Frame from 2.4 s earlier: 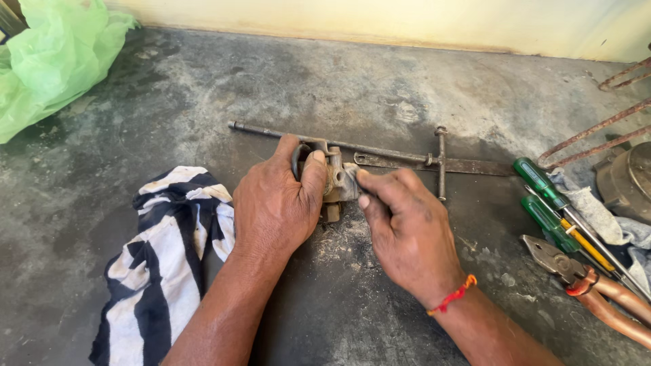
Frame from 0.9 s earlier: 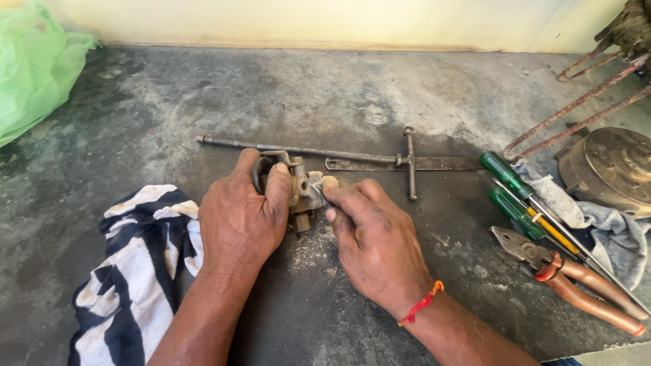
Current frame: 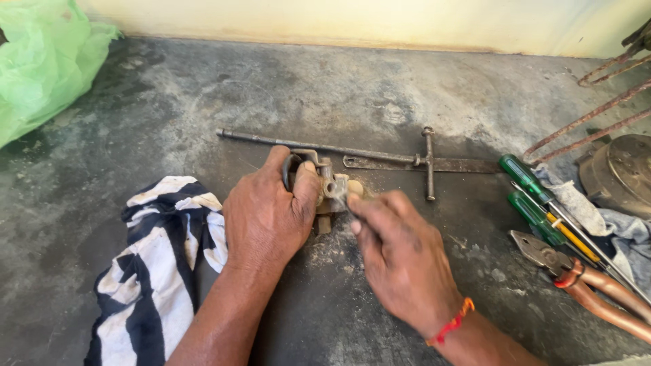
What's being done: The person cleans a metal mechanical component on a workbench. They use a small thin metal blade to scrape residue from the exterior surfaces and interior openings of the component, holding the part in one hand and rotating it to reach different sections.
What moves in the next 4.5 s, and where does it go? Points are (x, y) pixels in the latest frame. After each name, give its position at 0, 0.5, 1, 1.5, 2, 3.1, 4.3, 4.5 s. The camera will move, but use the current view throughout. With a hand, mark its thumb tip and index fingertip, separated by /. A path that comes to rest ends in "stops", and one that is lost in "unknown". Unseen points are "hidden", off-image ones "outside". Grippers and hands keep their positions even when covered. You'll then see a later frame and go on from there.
metal valve component with black knob: (327, 189) (328, 191) (327, 191) (326, 191) (326, 190) (325, 192) (316, 196) (317, 194)
small folded piece of sandpaper: (343, 198) (344, 196) (345, 205) (342, 194) (338, 195) hidden (350, 180) (342, 180)
left hand: (309, 168)/(292, 166) (312, 166)/(291, 159) (313, 163)/(294, 156) (311, 165)/(291, 154) (309, 166)/(293, 165) (306, 169)/(289, 161) (296, 156)/(293, 172) (296, 157)/(289, 176)
right hand: (358, 220)/(351, 200) (359, 225)/(353, 203) (355, 225)/(350, 203) (357, 215)/(353, 199) (352, 219)/(349, 199) (364, 195)/(365, 173) (357, 191)/(356, 170) (353, 195)/(353, 175)

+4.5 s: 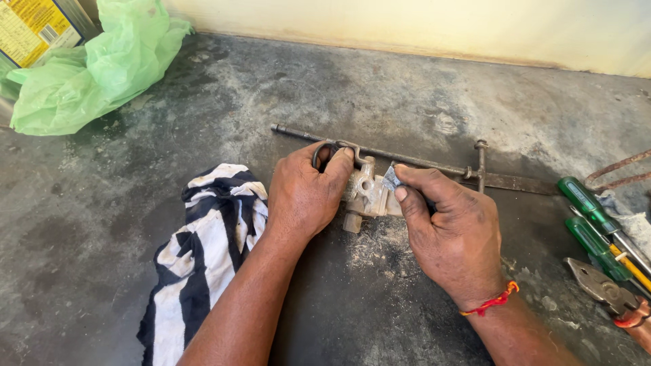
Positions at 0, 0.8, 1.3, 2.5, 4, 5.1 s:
small folded piece of sandpaper: (392, 177) (385, 197) (383, 179) (383, 186) (379, 181) hidden
right hand: (402, 193)/(403, 173) (391, 197)/(390, 179) (396, 198)/(396, 183) (389, 193)/(388, 181) (381, 188)/(384, 182) (389, 201)/(388, 188)

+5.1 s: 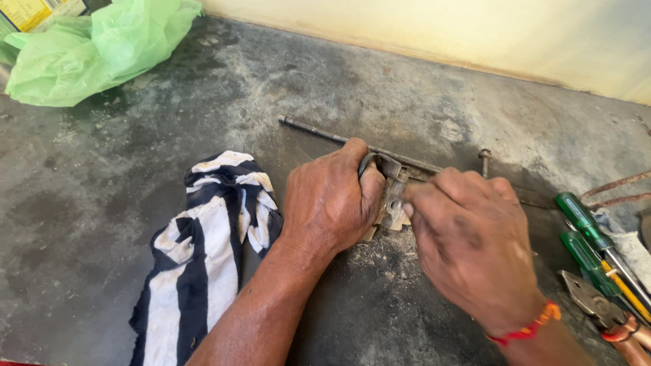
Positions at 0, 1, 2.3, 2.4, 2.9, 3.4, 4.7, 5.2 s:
short hacksaw blade: hidden hidden (530, 229) (512, 223) (502, 220) (488, 218) (486, 238) (485, 244)
left hand: (370, 163)/(363, 170) (367, 165)/(358, 172) (370, 170)/(365, 159) stops
right hand: (409, 206)/(410, 192) (406, 191)/(412, 192) (498, 207)/(490, 168) (478, 208)/(464, 176) (452, 208)/(455, 198) (417, 196)/(416, 197) (419, 198)/(420, 194) (418, 220)/(423, 213)

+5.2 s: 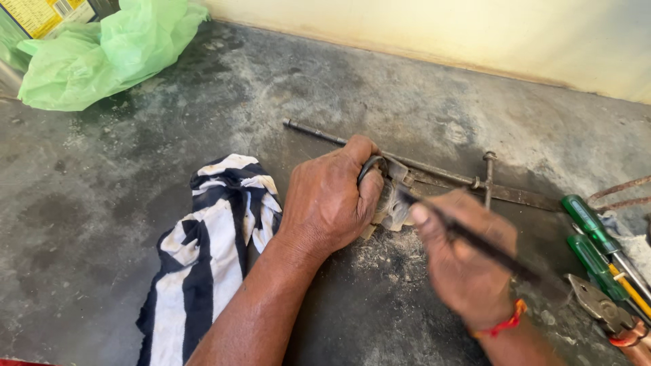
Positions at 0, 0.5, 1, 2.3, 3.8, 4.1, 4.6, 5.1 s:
short hacksaw blade: (483, 245) (491, 242) (480, 248) (480, 240) (486, 234) (474, 249) (479, 246) (499, 227)
left hand: (372, 169)/(369, 161) (377, 169)/(370, 158) (374, 171)/(365, 160) (375, 169)/(367, 165) (372, 163)/(361, 167) (373, 160)/(363, 161) (372, 160)/(363, 162) (375, 165)/(360, 180)
right hand: (418, 221)/(423, 215) (421, 209)/(417, 208) (416, 210)/(417, 208) (417, 205)/(429, 202) (421, 200)/(415, 207) (412, 207)/(411, 211) (418, 211)/(414, 212) (439, 199)/(430, 204)

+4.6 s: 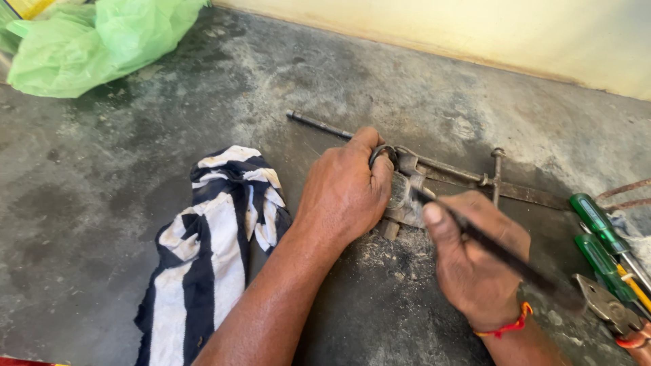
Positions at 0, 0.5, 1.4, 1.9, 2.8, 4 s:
short hacksaw blade: (496, 248) (518, 229) (517, 228) (510, 214) (513, 204) (508, 207)
left hand: (385, 156)/(375, 157) (388, 161)/(371, 175) (385, 163)/(377, 167) (387, 161)/(374, 170) stops
right hand: (433, 210)/(428, 210) (455, 197)/(444, 202) (453, 199)/(441, 207) (458, 195)/(442, 204) (456, 192)/(440, 205) (453, 201)/(441, 218)

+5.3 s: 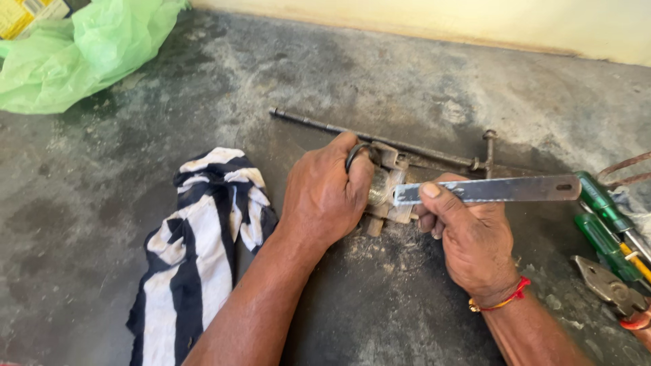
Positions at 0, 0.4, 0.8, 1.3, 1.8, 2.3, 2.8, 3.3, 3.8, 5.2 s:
short hacksaw blade: (487, 190) (490, 193) (485, 185) (481, 195) (521, 216) (474, 251) (451, 260) (438, 250) (536, 205) (457, 224)
right hand: (430, 190)/(422, 207) (432, 188)/(422, 201) (438, 185)/(430, 201) (425, 194)/(417, 213) (435, 192)/(437, 177) (404, 203)/(408, 185) (391, 219)/(396, 200) (408, 203)/(410, 177) (442, 187)/(453, 181) (400, 202)/(402, 183)

